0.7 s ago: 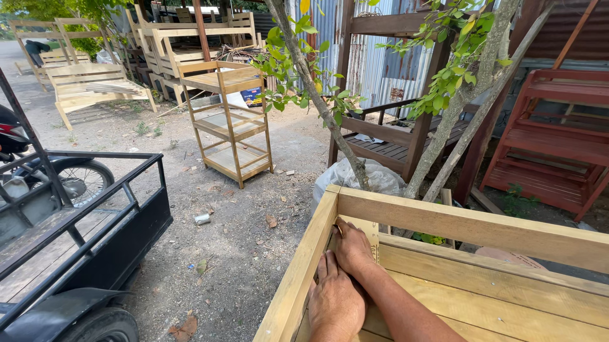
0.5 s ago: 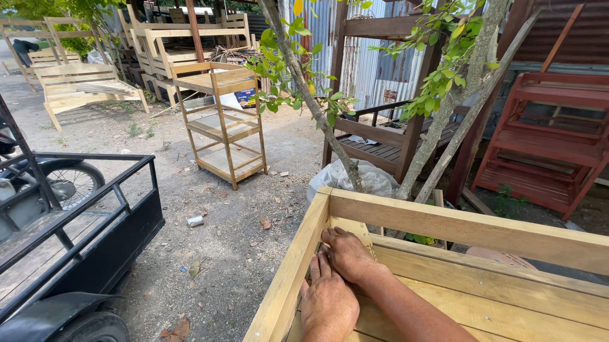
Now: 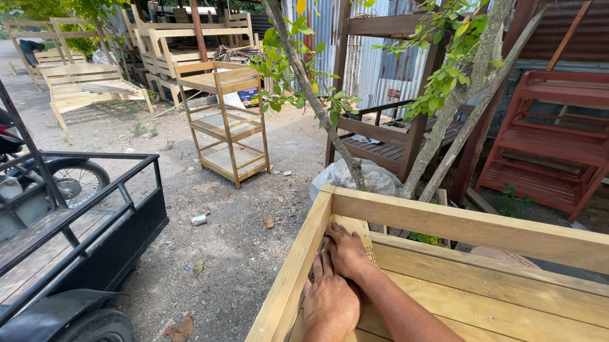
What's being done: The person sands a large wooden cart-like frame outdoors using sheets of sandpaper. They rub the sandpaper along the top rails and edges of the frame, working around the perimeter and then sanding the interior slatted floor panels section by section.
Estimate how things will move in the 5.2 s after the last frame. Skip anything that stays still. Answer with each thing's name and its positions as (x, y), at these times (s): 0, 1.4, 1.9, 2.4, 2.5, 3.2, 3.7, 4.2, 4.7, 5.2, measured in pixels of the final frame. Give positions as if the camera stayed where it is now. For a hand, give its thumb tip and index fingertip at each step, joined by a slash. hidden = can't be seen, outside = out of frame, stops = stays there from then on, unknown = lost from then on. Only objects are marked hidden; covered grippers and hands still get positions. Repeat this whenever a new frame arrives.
tan sandpaper sheet: (355, 236) (362, 247) (415, 256) (459, 268) (400, 254) (348, 240) (485, 270) (481, 275) (387, 201) (395, 207)
left hand: (348, 287)/(330, 259) (334, 282)/(316, 264) (352, 273)/(332, 247) (341, 271)/(314, 247) (332, 272)/(306, 248) (324, 265)/(307, 248) (342, 270)/(326, 247) (340, 268)/(327, 245) (354, 268)/(341, 246) (355, 269)/(339, 243)
right hand: (324, 236)/(324, 222) (354, 275)/(344, 259) (402, 275)/(389, 253) (434, 281)/(431, 265) (383, 273)/(376, 257) (328, 270)/(321, 250) (487, 288)/(484, 274) (490, 307)/(459, 276) (402, 240)/(389, 210) (399, 235)/(373, 214)

